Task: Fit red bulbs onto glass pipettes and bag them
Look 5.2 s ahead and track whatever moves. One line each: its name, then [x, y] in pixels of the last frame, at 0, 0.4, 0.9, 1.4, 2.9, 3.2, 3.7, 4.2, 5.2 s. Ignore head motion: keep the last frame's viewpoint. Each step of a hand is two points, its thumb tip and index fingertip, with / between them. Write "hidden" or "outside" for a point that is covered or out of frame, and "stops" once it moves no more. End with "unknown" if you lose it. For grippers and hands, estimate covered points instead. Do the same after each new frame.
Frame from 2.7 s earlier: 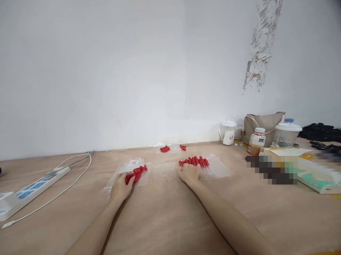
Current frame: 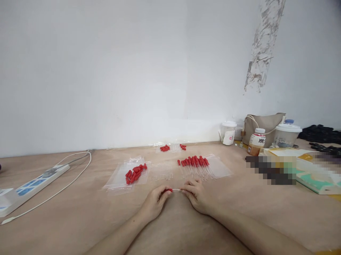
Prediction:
red rubber bulb: [169, 190] [171, 196] [169, 198] [180, 172] hidden hidden hidden hidden hidden
glass pipette: [178, 190] [179, 193] [177, 197] [188, 179] hidden hidden hidden hidden hidden
red rubber bulb: hidden hidden hidden hidden [144, 175] [163, 187] [169, 185] [169, 185] [168, 190]
glass pipette: hidden hidden hidden hidden hidden [175, 170] [180, 182] [179, 185] [178, 189]
left hand: [170, 190]/[173, 194] [172, 196]/[174, 201] [172, 198]/[172, 202] [154, 183]/[156, 177] [145, 178]/[142, 180] [164, 187]/[166, 185] [172, 186]/[172, 184] [172, 187]/[173, 187] [174, 191]/[173, 192]
right hand: [184, 190]/[177, 190] [185, 191]/[179, 195] [180, 195]/[182, 201] [191, 180]/[190, 184] [173, 170]/[175, 171] [178, 173]/[179, 173] [188, 182]/[183, 183] [185, 186]/[180, 185] [181, 188]/[182, 193]

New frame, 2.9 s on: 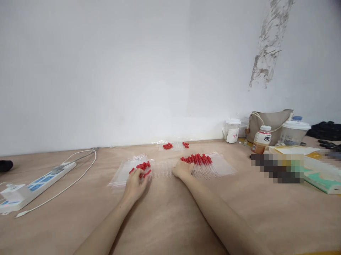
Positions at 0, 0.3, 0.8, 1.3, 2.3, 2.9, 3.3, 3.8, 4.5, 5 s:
red rubber bulb: [148, 172] [166, 184] [172, 182] [173, 182] [172, 188] [192, 161] hidden hidden hidden hidden
glass pipette: hidden [178, 168] [183, 180] [182, 183] [181, 186] hidden hidden hidden hidden hidden
red rubber bulb: hidden hidden hidden hidden hidden hidden hidden hidden [145, 172] [171, 188]
glass pipette: hidden hidden hidden hidden hidden hidden hidden hidden [182, 164] [188, 180]
left hand: [148, 175]/[146, 177] [167, 185]/[170, 183] [175, 183]/[175, 181] [175, 184]/[176, 184] [177, 188]/[176, 189] [142, 170]/[140, 166] [142, 171]/[139, 167] [145, 173]/[144, 167] [151, 172]/[149, 172] [174, 190]/[177, 186]
right hand: [176, 168]/[178, 168] [181, 171]/[181, 171] [192, 180]/[186, 180] [188, 183]/[183, 183] [184, 186]/[185, 190] [192, 164]/[193, 170] [187, 164]/[190, 168] [172, 166]/[175, 168] [187, 169]/[185, 168] [194, 181]/[190, 183]

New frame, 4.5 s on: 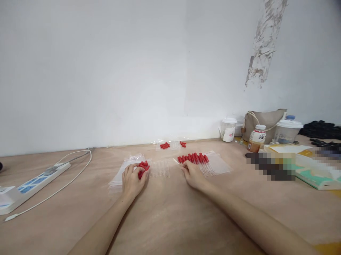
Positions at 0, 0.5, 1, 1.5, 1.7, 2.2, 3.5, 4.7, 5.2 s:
red rubber bulb: [141, 172] [168, 188] [170, 184] [173, 189] [169, 189] [170, 188] hidden hidden hidden
glass pipette: [178, 164] [185, 179] [180, 183] [181, 187] [179, 187] [179, 189] hidden hidden hidden
red rubber bulb: hidden hidden hidden hidden hidden hidden [136, 174] [165, 184] [168, 181]
glass pipette: hidden hidden hidden hidden hidden hidden hidden [185, 175] [179, 182]
left hand: [147, 172]/[146, 172] [171, 189]/[174, 186] [171, 184]/[174, 186] [174, 189]/[176, 193] [174, 190]/[175, 193] [174, 190]/[176, 190] [144, 177]/[138, 173] [167, 185]/[169, 187] [170, 182]/[172, 185]
right hand: [184, 168]/[182, 167] [191, 181]/[187, 183] [186, 184]/[180, 184] [186, 184]/[180, 186] [186, 187]/[182, 190] [182, 189]/[180, 193] [171, 168]/[173, 170] [189, 176]/[186, 177] [183, 183]/[180, 185]

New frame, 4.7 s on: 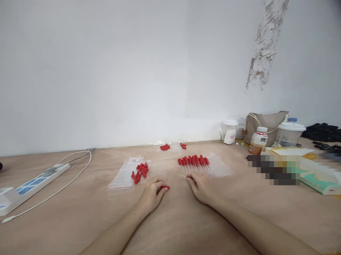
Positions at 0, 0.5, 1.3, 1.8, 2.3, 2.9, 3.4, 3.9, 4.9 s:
red rubber bulb: [165, 187] [167, 184] [168, 191] [168, 188] [194, 159] hidden hidden hidden hidden
glass pipette: [185, 177] [179, 185] [178, 190] [176, 188] hidden hidden hidden hidden hidden
red rubber bulb: hidden hidden hidden hidden hidden hidden hidden [134, 172] [167, 184]
left hand: [167, 187]/[169, 189] [169, 185]/[172, 187] [173, 192]/[174, 195] [172, 191]/[174, 192] [143, 175]/[139, 170] [142, 177]/[139, 177] [140, 176]/[138, 179] [139, 170]/[137, 173] [168, 185]/[171, 187]
right hand: [189, 179]/[186, 180] [183, 186]/[180, 188] [183, 188]/[181, 193] [179, 189]/[180, 195] [193, 161]/[194, 167] [188, 162]/[191, 166] [167, 169]/[170, 170] [170, 167]/[171, 170] [182, 185]/[178, 187]

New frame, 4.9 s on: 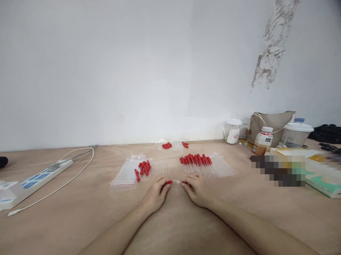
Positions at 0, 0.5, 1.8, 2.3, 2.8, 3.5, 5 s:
red rubber bulb: [169, 182] [169, 184] [184, 163] hidden hidden hidden hidden
glass pipette: [178, 182] [178, 185] [189, 172] hidden hidden hidden hidden
red rubber bulb: hidden hidden hidden hidden [137, 173] [159, 182] [168, 190]
glass pipette: hidden hidden hidden hidden hidden [174, 170] [177, 188]
left hand: [169, 184]/[173, 185] [171, 184]/[174, 189] [150, 174]/[150, 168] [145, 175]/[141, 170] [138, 174]/[138, 167] [162, 183]/[161, 183] [171, 190]/[171, 193]
right hand: [184, 184]/[180, 185] [183, 187]/[180, 190] [190, 171]/[190, 177] [180, 165]/[182, 170] [173, 166]/[176, 169] [181, 172]/[179, 172] [184, 187]/[182, 192]

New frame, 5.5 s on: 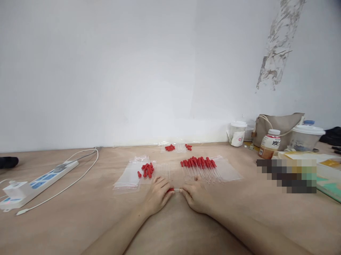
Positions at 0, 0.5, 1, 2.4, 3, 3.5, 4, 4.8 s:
red rubber bulb: [170, 190] [190, 162] hidden hidden hidden hidden hidden hidden
red rubber bulb: hidden hidden hidden [172, 185] [173, 186] [174, 191] [173, 187] [188, 163]
glass pipette: hidden hidden hidden [185, 182] [180, 186] [182, 190] [180, 188] hidden
left hand: [174, 191]/[175, 193] [147, 173]/[144, 169] [148, 174]/[146, 172] [174, 187]/[177, 186] [173, 186]/[176, 187] [176, 193]/[177, 195] [174, 189]/[178, 184] [147, 174]/[149, 169]
right hand: [183, 190]/[184, 196] [190, 165]/[191, 172] [185, 167]/[188, 171] [191, 185]/[186, 186] [186, 187]/[182, 190] [185, 191]/[185, 197] [185, 190]/[184, 193] [188, 166]/[191, 170]

